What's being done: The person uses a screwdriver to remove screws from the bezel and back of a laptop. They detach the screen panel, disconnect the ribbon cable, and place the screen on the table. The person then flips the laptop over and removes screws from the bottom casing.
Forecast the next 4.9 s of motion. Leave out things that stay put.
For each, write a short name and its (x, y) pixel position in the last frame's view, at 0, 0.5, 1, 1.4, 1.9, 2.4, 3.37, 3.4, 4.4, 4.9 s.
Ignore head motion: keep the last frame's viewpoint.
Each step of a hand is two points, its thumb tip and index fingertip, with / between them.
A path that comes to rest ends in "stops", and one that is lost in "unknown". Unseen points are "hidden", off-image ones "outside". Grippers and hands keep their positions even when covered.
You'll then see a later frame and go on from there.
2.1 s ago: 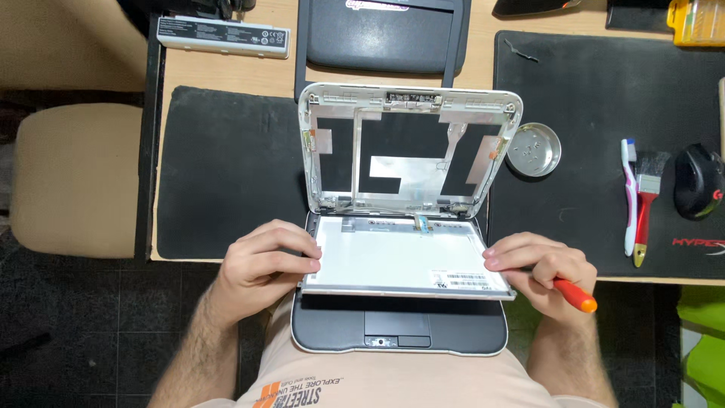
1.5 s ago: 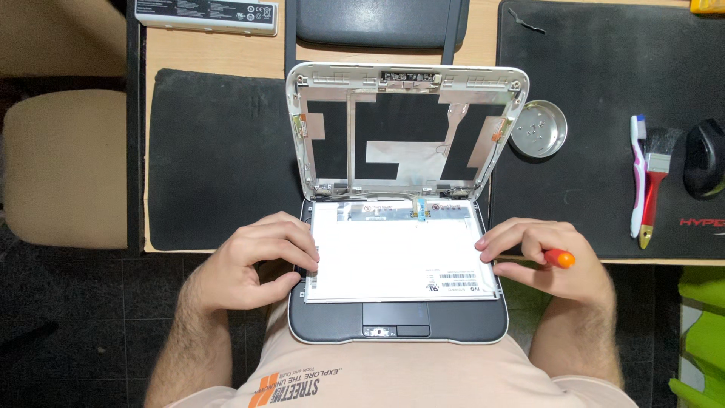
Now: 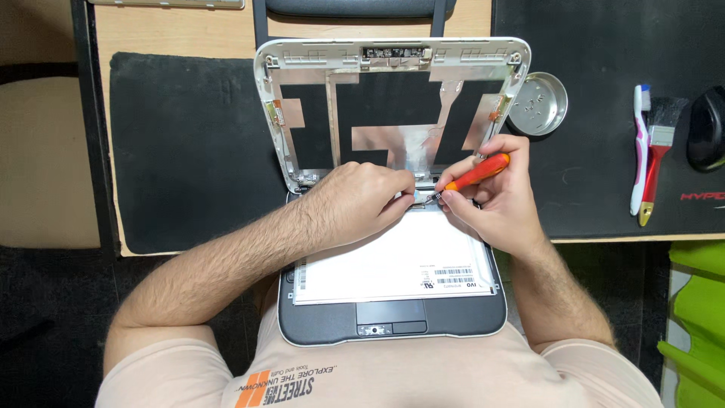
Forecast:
orange-handled screwdriver: (469, 177) (470, 175) (472, 177) (474, 180) (474, 182) (468, 179) (474, 179) (474, 179) (495, 158) (495, 158)
left hand: (408, 195)/(409, 198) (409, 193)/(410, 197) (407, 196)/(408, 199) (407, 194)/(408, 197) (407, 195)/(407, 198) (407, 198)/(408, 198) (411, 194)/(412, 193) (411, 194)/(412, 193) (281, 213)/(297, 214) (280, 219)/(295, 214)
right hand: (444, 198)/(480, 152) (445, 200)/(481, 154) (447, 200)/(482, 158) (445, 201)/(483, 163) (444, 200)/(483, 164) (442, 194)/(481, 157) (448, 192)/(491, 155) (448, 192)/(491, 154) (485, 204)/(476, 192) (480, 220)/(471, 195)

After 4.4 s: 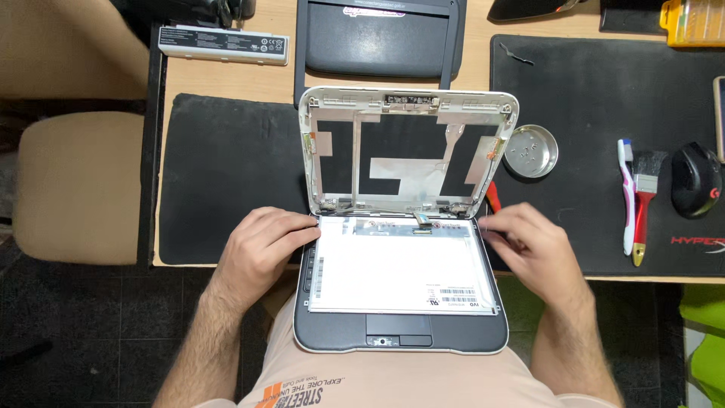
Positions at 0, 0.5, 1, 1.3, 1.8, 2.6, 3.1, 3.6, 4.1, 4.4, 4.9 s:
silver-framed LCD screen panel: (399, 264) (397, 264) (397, 272) (397, 282) (396, 286) (400, 288) (407, 252) (402, 207) (381, 201) stops
toothbrush and red paintbrush: (637, 202) (637, 202) (637, 202) (637, 202) (637, 202) (637, 202) (637, 202) (637, 202) (645, 193) (599, 200) (598, 210)
left hand: (304, 231)/(317, 233) (302, 236)/(316, 232) (300, 267)/(318, 244) (297, 310)/(318, 259) (305, 312)/(320, 242) (313, 291)/(326, 240) (301, 245)/(327, 241) (318, 218)/(316, 219) (307, 218)/(301, 222) stops
right hand: (485, 236)/(477, 224) (480, 250)/(472, 226) (482, 274)/(470, 235) (483, 283)/(471, 245) (484, 288)/(473, 247) (487, 298)/(473, 246) (504, 253)/(466, 244) (475, 228)/(480, 227) (630, 208)/(654, 193) (590, 224)/(601, 208) (689, 203)/outside

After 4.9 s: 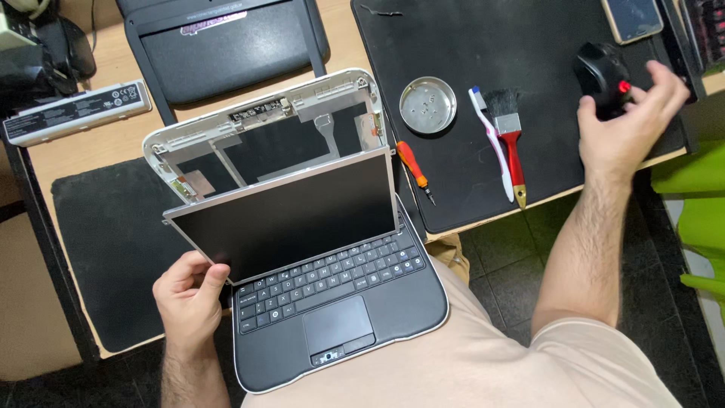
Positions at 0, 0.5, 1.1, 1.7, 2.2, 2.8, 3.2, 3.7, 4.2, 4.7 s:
silver-framed LCD screen panel: (294, 218) (305, 211) (387, 183) (548, 26) (541, 28) (533, 20) (535, 20) (537, 20) (536, 21) (545, 15)
black computer mouse: (603, 79) (620, 117) (631, 118) stops
left hand: (225, 262)/(222, 268) (229, 258)/(222, 273) (225, 246)/(240, 247) (208, 227)/(212, 208) (218, 228)/(213, 209) stops
right hand: (588, 101)/(648, 65) (587, 126)/(626, 105) (473, 199)/(469, 165) (572, 78)/(575, 70) (538, 100)/(577, 72) (529, 86)/(534, 65) (524, 80)/(539, 62) (524, 78)/(542, 84) (525, 82)/(532, 83) (526, 74)/(534, 77)

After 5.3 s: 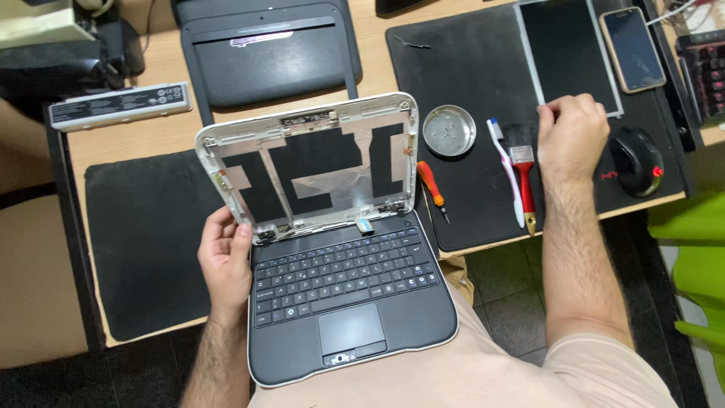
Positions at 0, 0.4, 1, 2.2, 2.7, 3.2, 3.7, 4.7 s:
silver-framed LCD screen panel: (568, 57) (570, 58) (432, 129) stops
black computer mouse: (638, 161) (638, 161) (632, 156) hidden (593, 174) hidden hidden hidden
left hand: (247, 225)/(239, 207) (246, 225)/(239, 207) (249, 225)/(242, 205) (246, 226)/(242, 206) (228, 224)/(231, 205) (235, 220)/(237, 209) (241, 227)/(242, 208) (267, 234)/(258, 220)
right hand: (543, 108)/(549, 111) (545, 107)/(553, 111) (623, 163)/(652, 161) unknown

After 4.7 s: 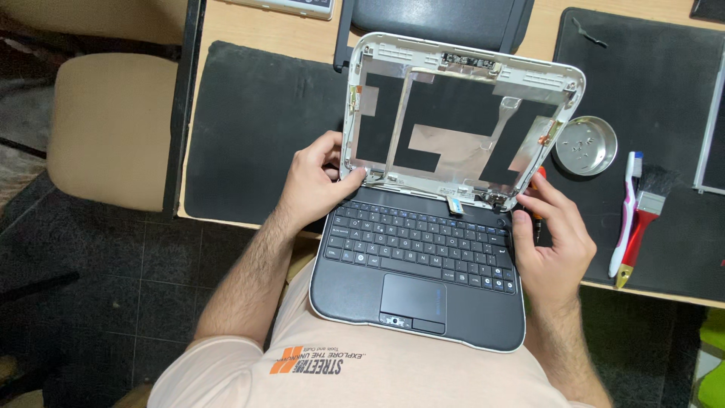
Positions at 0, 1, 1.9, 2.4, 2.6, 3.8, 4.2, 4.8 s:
small white laptop: (428, 198) (430, 201) (425, 203) (426, 200) (428, 198) (422, 252) (430, 227) (417, 187)
left hand: (361, 171)/(357, 154) (350, 163)/(354, 150) (353, 176)/(355, 154) (349, 167)/(356, 132) (351, 149)/(351, 102) (334, 254)/(340, 230) (346, 225)/(348, 202) (338, 161)/(330, 140)
right hand: (521, 208)/(520, 197) (522, 208)/(521, 197) (505, 201)/(559, 164) (514, 197)/(563, 147) (528, 173)/(578, 115) (499, 287)/(513, 265) (506, 252)/(518, 233) (493, 188)/(521, 152)

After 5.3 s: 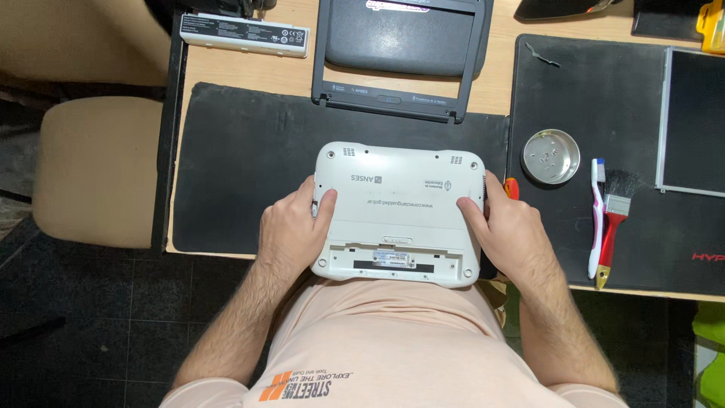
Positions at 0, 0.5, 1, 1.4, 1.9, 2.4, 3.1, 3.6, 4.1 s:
orange-handled screwdriver: (511, 189) (513, 194) (524, 199) (539, 143) (515, 152) (514, 159) (504, 167) (509, 166) (500, 164)
left hand: (332, 190)/(316, 180) (339, 192)/(318, 171) (441, 221)/(445, 169) (468, 212)/(459, 158) stops
right hand: (458, 200)/(481, 176) (499, 207)/(506, 187) (512, 209)/(516, 177) (504, 157)/(545, 122) (485, 162)/(510, 144) (485, 160)/(499, 151) (494, 162)/(491, 153) (486, 170)/(495, 152) (493, 161)/(482, 158)

